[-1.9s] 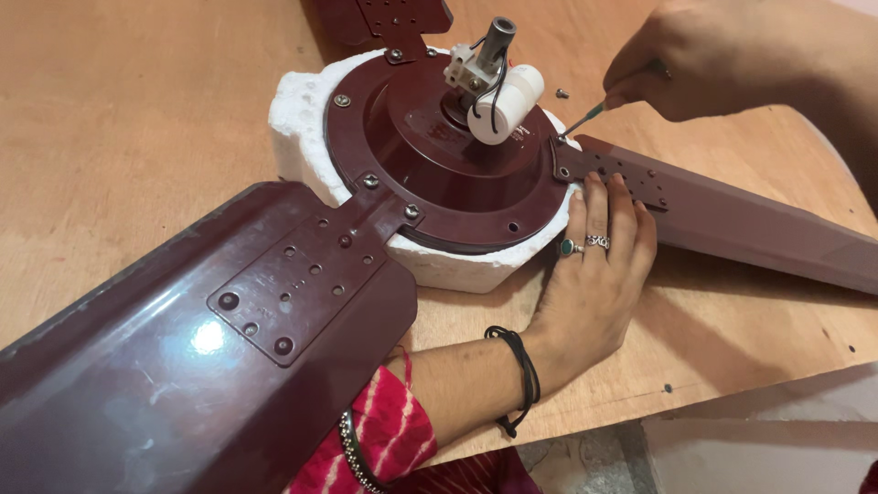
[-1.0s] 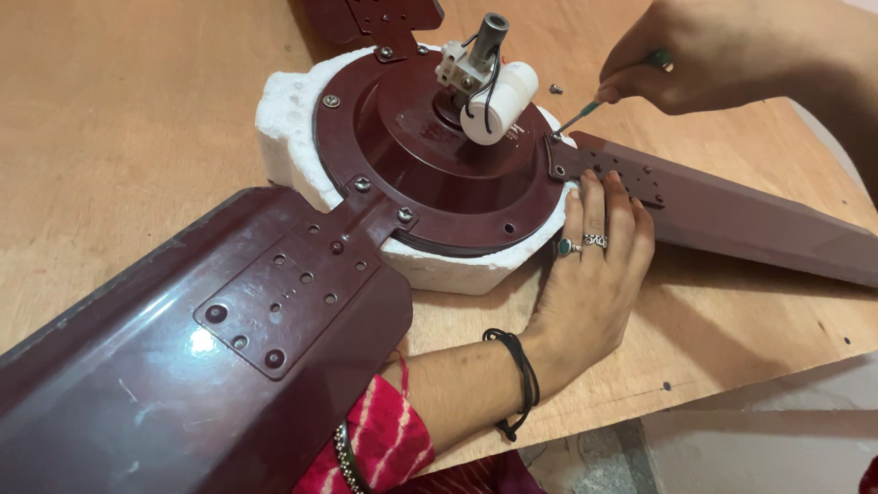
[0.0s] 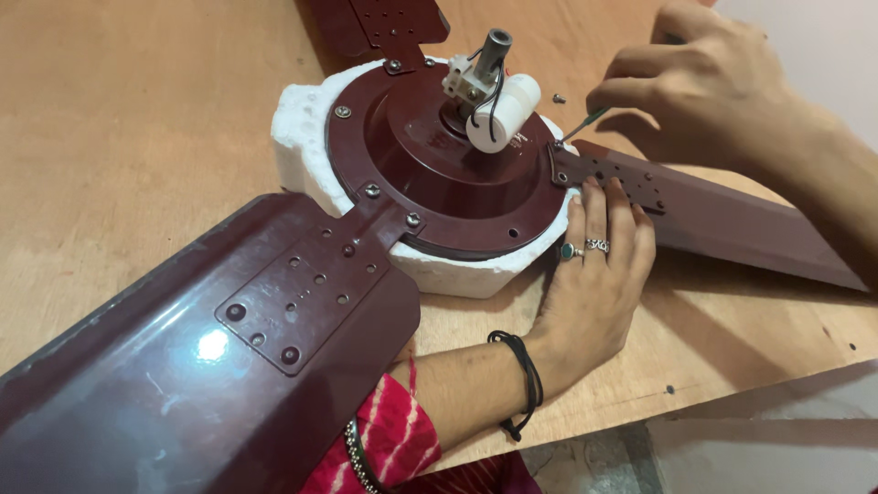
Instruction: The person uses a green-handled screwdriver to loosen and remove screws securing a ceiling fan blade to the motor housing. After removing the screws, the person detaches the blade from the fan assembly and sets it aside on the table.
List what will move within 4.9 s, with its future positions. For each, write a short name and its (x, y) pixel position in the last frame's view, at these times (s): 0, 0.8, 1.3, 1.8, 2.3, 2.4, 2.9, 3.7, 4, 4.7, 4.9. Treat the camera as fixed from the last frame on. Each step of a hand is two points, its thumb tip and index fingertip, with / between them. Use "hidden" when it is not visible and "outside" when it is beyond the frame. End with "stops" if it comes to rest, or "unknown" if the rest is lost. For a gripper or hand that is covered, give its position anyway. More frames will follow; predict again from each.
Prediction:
green-handled screwdriver: (604, 110) (609, 107) (628, 100) (610, 108) (610, 108) (609, 109) (613, 105) (628, 98) (622, 102) (617, 101) (615, 101)
right hand: (610, 120)/(607, 104) (633, 104)/(620, 106) (638, 112)/(627, 91) (609, 114)/(623, 102) (609, 104)/(623, 103) (634, 110)/(647, 97) (637, 108)/(624, 95) (642, 116)/(626, 96) (646, 111)/(628, 98) (631, 108)/(616, 100) (629, 104)/(614, 98)

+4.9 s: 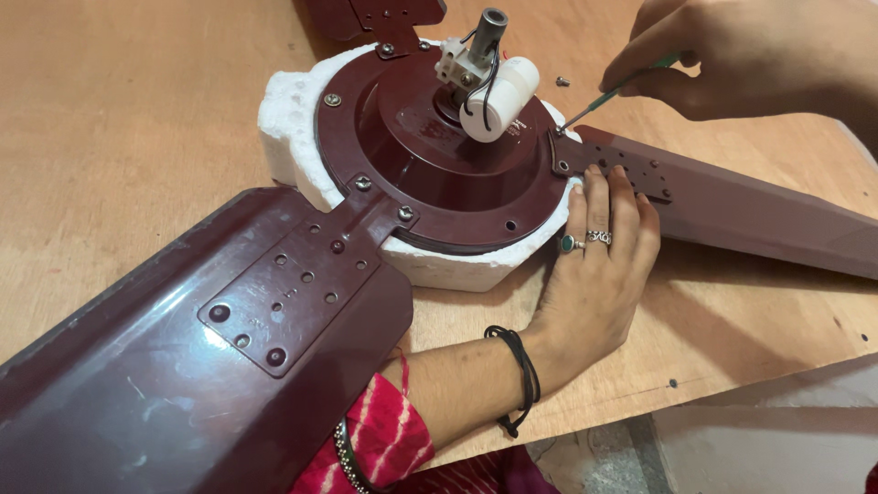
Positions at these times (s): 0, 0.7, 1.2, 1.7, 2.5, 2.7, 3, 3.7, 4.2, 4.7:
green-handled screwdriver: (619, 88) (613, 88) (613, 88) (607, 106) (612, 105) (605, 99) (609, 104) (625, 102) stops
right hand: (633, 91)/(618, 85) (633, 97)/(659, 82) (622, 109)/(620, 84) (640, 104)/(612, 104) (632, 117)/(609, 110) (660, 95)/(608, 92) (637, 95)/(599, 103) (591, 106)/(620, 100) (616, 109)/(615, 101) (647, 103)/(634, 92)

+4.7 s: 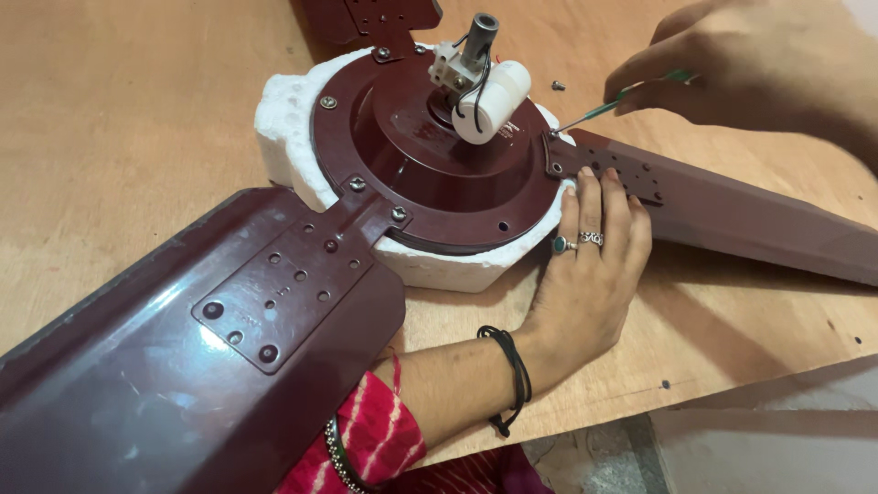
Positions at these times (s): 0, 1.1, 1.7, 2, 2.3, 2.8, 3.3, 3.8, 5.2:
green-handled screwdriver: (617, 102) (606, 87) (606, 83) (606, 84) (619, 82) (609, 86) (608, 86) (613, 79) (614, 72)
right hand: (641, 103)/(628, 91) (620, 86)/(606, 79) (615, 86)/(609, 73) (620, 84)/(610, 75) (629, 74)/(619, 66) (618, 84)/(623, 77) (605, 90)/(617, 76) (647, 91)/(606, 80) (636, 36)/(659, 15)

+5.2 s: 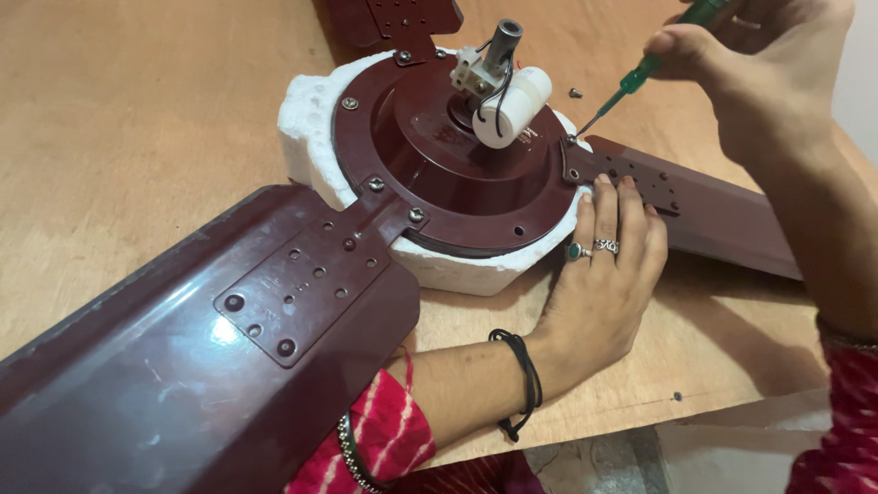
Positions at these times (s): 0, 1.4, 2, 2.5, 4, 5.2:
right hand: (660, 43)/(684, 23) (672, 41)/(692, 21) (662, 46)/(679, 22) (674, 34)/(662, 30) (670, 23)/(655, 40) (667, 23)/(654, 47)

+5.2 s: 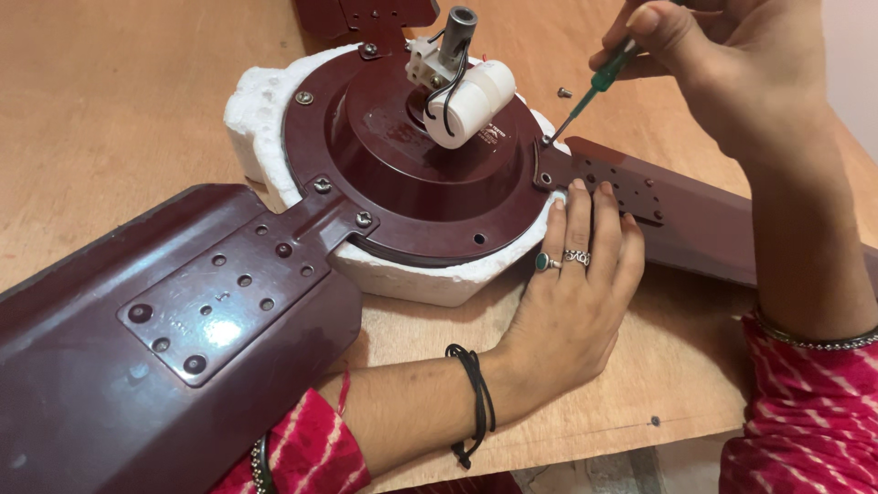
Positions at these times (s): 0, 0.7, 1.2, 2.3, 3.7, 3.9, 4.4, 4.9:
right hand: (649, 8)/(637, 36) outside/(636, 12) (708, 39)/(678, 3) (690, 13)/(686, 14) outside/(662, 20) outside/(652, 18) (675, 9)/(669, 22) outside/(653, 21)

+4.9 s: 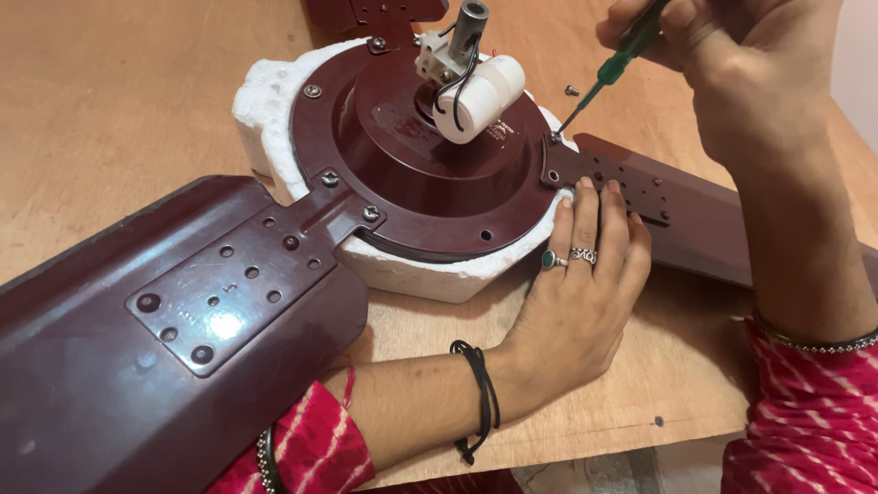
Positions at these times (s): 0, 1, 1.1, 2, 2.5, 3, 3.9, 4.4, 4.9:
green-handled screwdriver: (613, 69) (613, 65) (612, 65) (611, 67) (607, 74) (633, 56) (607, 74) (615, 71) (621, 63)
right hand: outside/(664, 19) (702, 9)/(686, 1) (701, 10)/(685, 2) (697, 9)/outside (666, 12)/(664, 5) (686, 26)/(682, 15) (683, 15)/(677, 29) (688, 1)/(680, 27) outside/(664, 9)

